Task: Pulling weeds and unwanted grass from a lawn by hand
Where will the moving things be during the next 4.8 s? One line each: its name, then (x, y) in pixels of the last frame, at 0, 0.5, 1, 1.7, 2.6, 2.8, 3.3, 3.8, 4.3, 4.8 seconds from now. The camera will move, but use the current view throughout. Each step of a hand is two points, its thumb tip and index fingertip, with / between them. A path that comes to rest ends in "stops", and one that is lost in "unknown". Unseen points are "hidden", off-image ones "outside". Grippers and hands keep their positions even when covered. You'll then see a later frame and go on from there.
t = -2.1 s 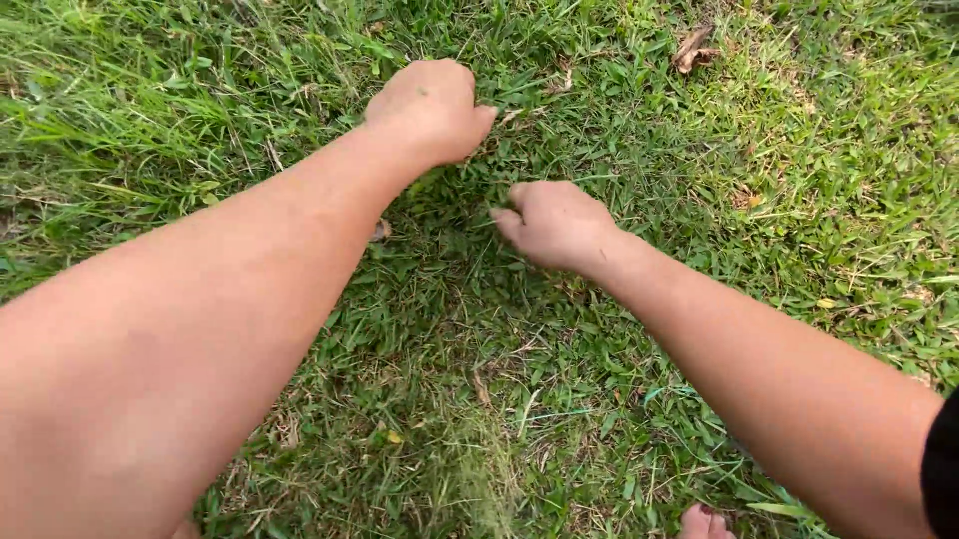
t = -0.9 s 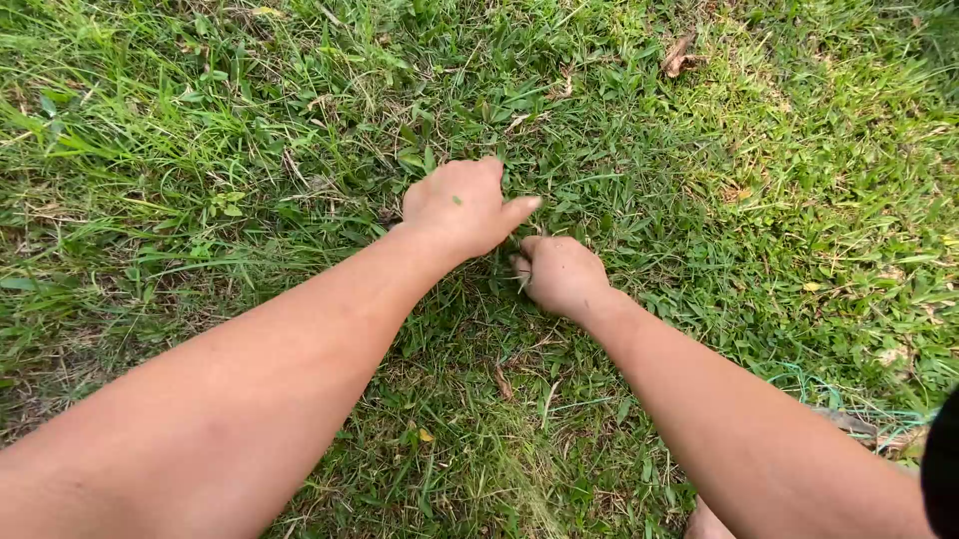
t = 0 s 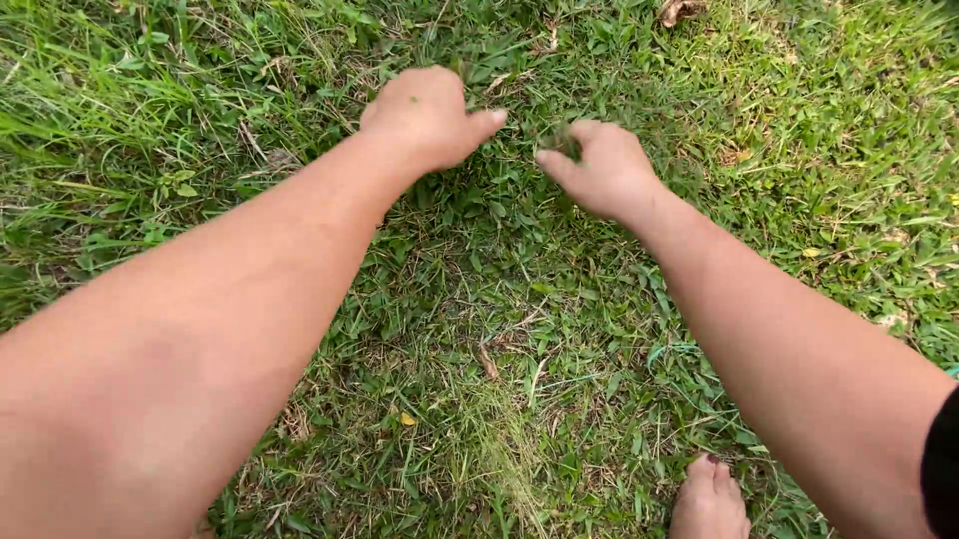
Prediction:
handful of green grass and leaves: (571, 145) (506, 268) (478, 222) (446, 229) (424, 296) (453, 228) (473, 290) (480, 268) (515, 198) (440, 260)
left hand: (505, 118)/(457, 142) (435, 119)/(436, 143) (454, 149)/(425, 166) (401, 159)/(409, 176) (437, 198)/(406, 207) (426, 201)/(416, 211) (425, 200)/(414, 218) (430, 202)/(424, 213) (433, 206)/(425, 213) (448, 192)/(423, 199)
right hand: (538, 158)/(558, 161) (501, 277)/(524, 292) (485, 236)/(471, 209) (446, 244)/(463, 255) (428, 286)/(444, 295) (449, 248)/(480, 228) (474, 276)/(492, 294) (486, 273)/(500, 277) (517, 225)/(538, 205) (455, 276)/(467, 289)

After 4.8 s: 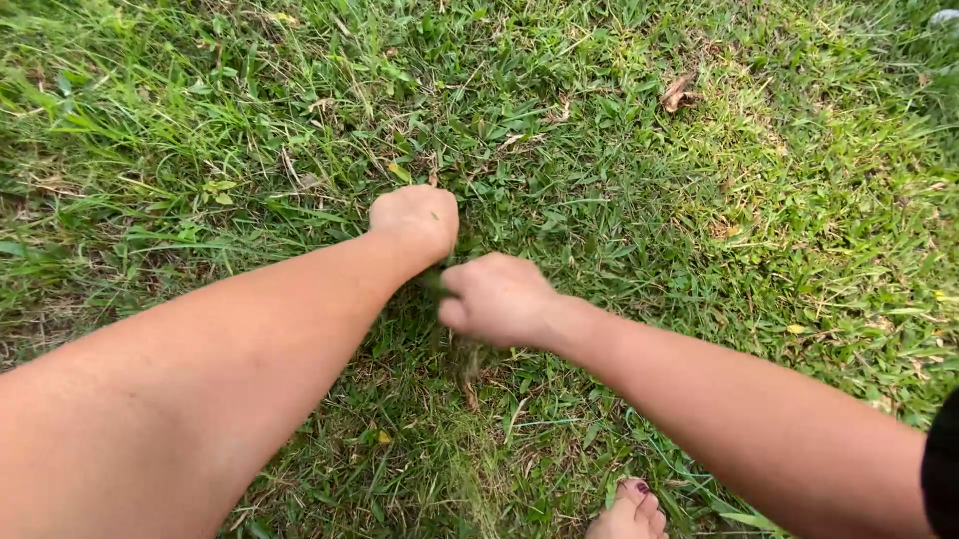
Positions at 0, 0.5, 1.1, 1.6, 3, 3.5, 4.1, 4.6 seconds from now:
handful of green grass and leaves: (441, 286) (502, 310) (520, 316) (521, 315) hidden (473, 329) (477, 230) (534, 183)
left hand: (456, 229)/(434, 233) (458, 205)/(454, 218) (477, 250)/(462, 259) (535, 222)/(525, 236) (500, 221)/(475, 210) (495, 180)/(488, 215) (451, 183)/(444, 197) (444, 170)/(428, 197)
right hand: (452, 301)/(463, 316) (501, 324)/(521, 333) (528, 331)/(532, 325) (524, 332)/(535, 330) (520, 251)/(554, 250) (494, 315)/(516, 322) (483, 219)/(502, 234) (526, 198)/(535, 202)

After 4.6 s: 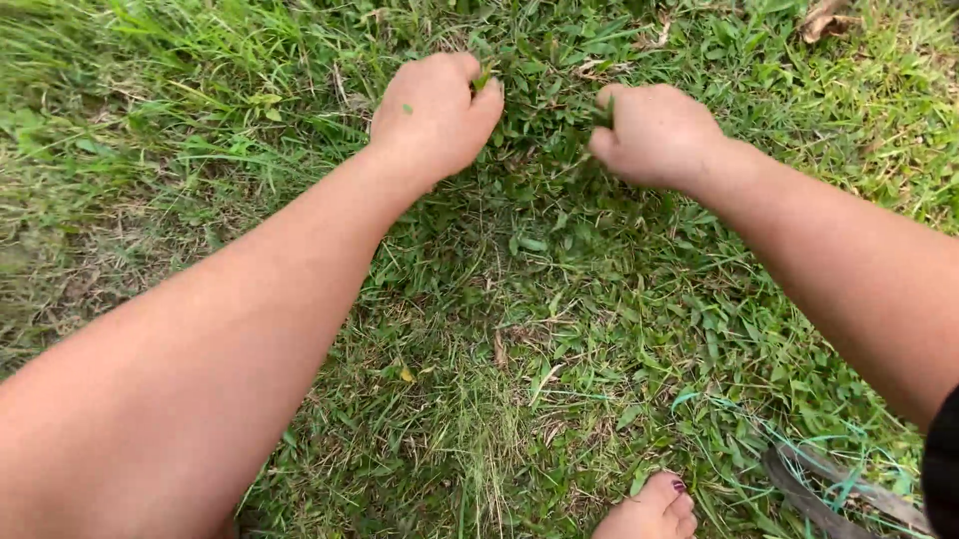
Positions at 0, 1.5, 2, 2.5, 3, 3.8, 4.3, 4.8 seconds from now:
handful of green grass and leaves: (605, 117) (462, 141) (510, 143) (551, 65) (517, 141) (502, 230) (685, 184) (717, 208)
left hand: (494, 88)/(472, 121) (472, 228)/(458, 219) (477, 235)/(469, 205) (473, 232)/(465, 211) (472, 238)/(464, 219) (473, 241)/(464, 222) (487, 239)/(468, 217) (495, 240)/(467, 219)
right hand: (591, 135)/(603, 141) (470, 143)/(458, 123) (497, 164)/(526, 190) (531, 84)/(549, 86) (508, 162)/(518, 183) (509, 242)/(526, 269) (676, 203)/(700, 199) (718, 231)/(750, 227)

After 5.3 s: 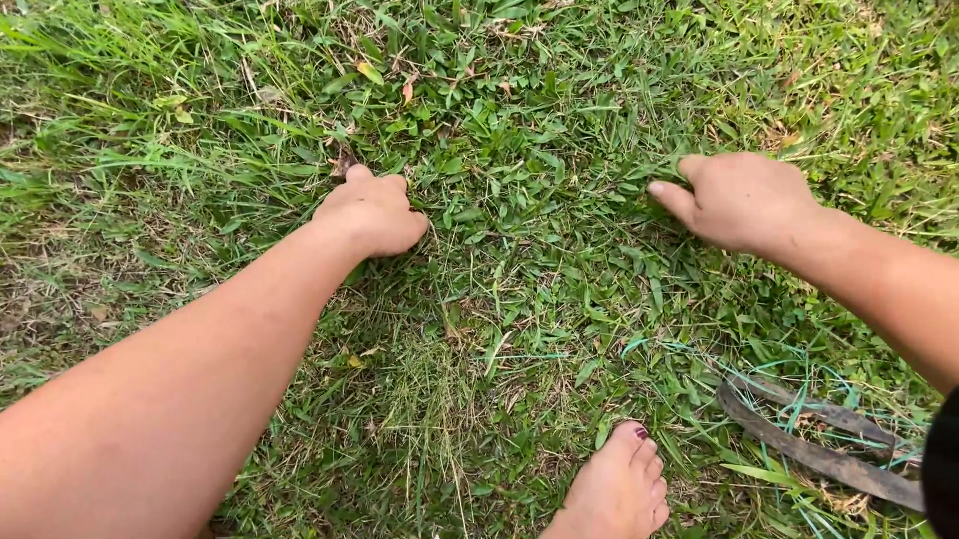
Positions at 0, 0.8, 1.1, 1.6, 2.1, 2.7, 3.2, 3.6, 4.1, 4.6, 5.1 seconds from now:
handful of green grass and leaves: (670, 177) (646, 197) (647, 220) (601, 234) (550, 250) (526, 246) (506, 243) (516, 214) (670, 128) (629, 251) (628, 256)
left hand: (418, 212)/(398, 198) (421, 215)/(398, 207) (465, 200)/(457, 191) (519, 254)/(501, 258) (513, 97)/(489, 116) (455, 211)/(454, 223) (473, 191)/(464, 189) (486, 209)/(478, 192) (500, 215)/(494, 221) (532, 245)/(503, 196) (531, 258)/(523, 272)
right hand: (648, 186)/(694, 206) (644, 211)/(680, 215) (628, 250)/(650, 257) (598, 181)/(658, 176) (560, 269)/(588, 280) (547, 207)/(563, 211) (518, 260)/(531, 259) (521, 225)/(538, 240) (668, 154)/(683, 174) (636, 267)/(668, 273) (658, 201)/(687, 214)

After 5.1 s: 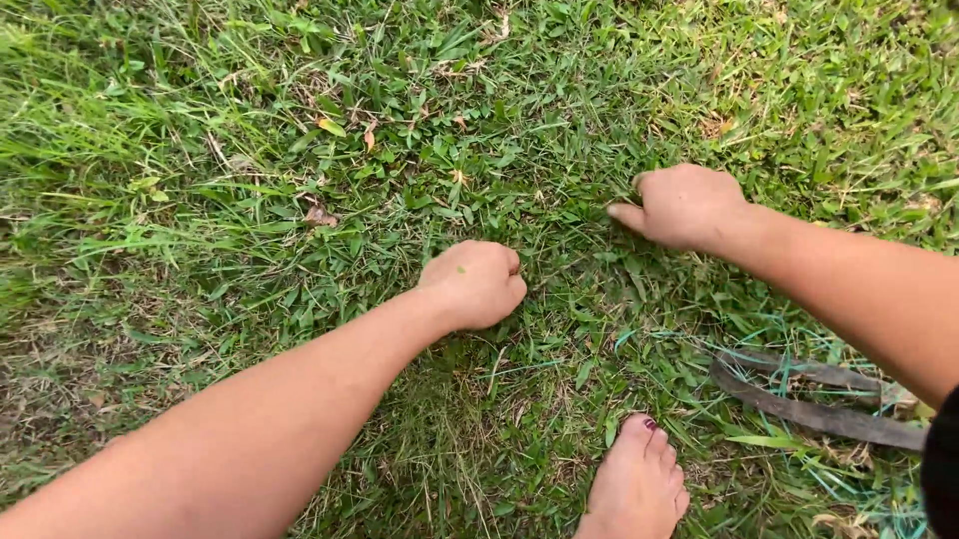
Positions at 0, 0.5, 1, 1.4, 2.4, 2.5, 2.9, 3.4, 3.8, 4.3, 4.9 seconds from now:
handful of green grass and leaves: (602, 268) (601, 272) (535, 217) (495, 286) (832, 148) (770, 196) (710, 223) (642, 253) (655, 161) (665, 210) (626, 275)
bunch of leafy weed stems: hidden (473, 150) (497, 205) (542, 148) (534, 170) (551, 162) (602, 177) (576, 244) (554, 300) (598, 190) (599, 181)
left hand: (512, 281)/(506, 295) (467, 160)/(471, 187) (482, 228)/(460, 225) (561, 144)/(565, 165) (542, 163)/(529, 170) (571, 150)/(536, 142) (639, 182)/(584, 188) (567, 231)/(550, 236) (551, 273)/(532, 308) (601, 215)/(569, 198) (611, 214)/(573, 197)
right hand: (620, 214)/(648, 223) (600, 287)/(609, 310) (537, 246)/(556, 238) (490, 301)/(507, 299) (779, 169)/(810, 196) (725, 209)/(753, 196) (641, 209)/(672, 204) (646, 259)/(658, 283) (640, 187)/(675, 176) (646, 227)/(675, 242) (623, 279)/(647, 292)

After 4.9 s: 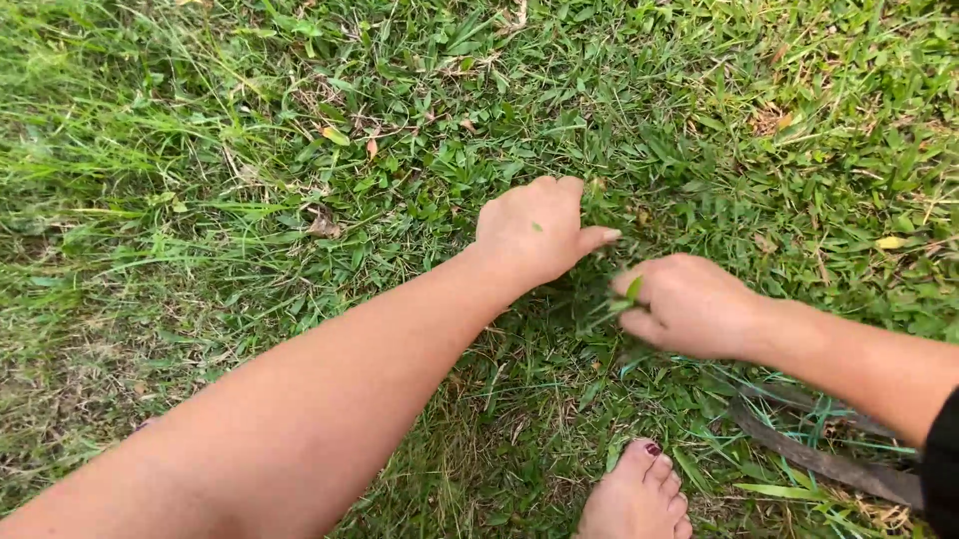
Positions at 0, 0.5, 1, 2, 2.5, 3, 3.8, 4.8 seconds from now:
handful of green grass and leaves: (625, 298) (656, 256) (710, 225) (626, 173) (598, 310) (595, 143) (576, 143) (580, 184)
bunch of leafy weed stems: (592, 198) (631, 309) (638, 254) hidden hidden hidden hidden hidden
left hand: (602, 237)/(565, 213) (618, 302)/(595, 311) (640, 278)/(601, 229) (567, 204)/(534, 174) (571, 225)/(557, 233) (562, 159)/(553, 143) (542, 188)/(522, 169) (525, 256)/(503, 264)
right hand: (620, 304)/(649, 317) (666, 268)/(683, 271) (679, 256)/(736, 235) (622, 205)/(654, 186) (610, 316)/(625, 315) (610, 192)/(609, 163) (609, 190)/(601, 167) (600, 206)/(596, 206)

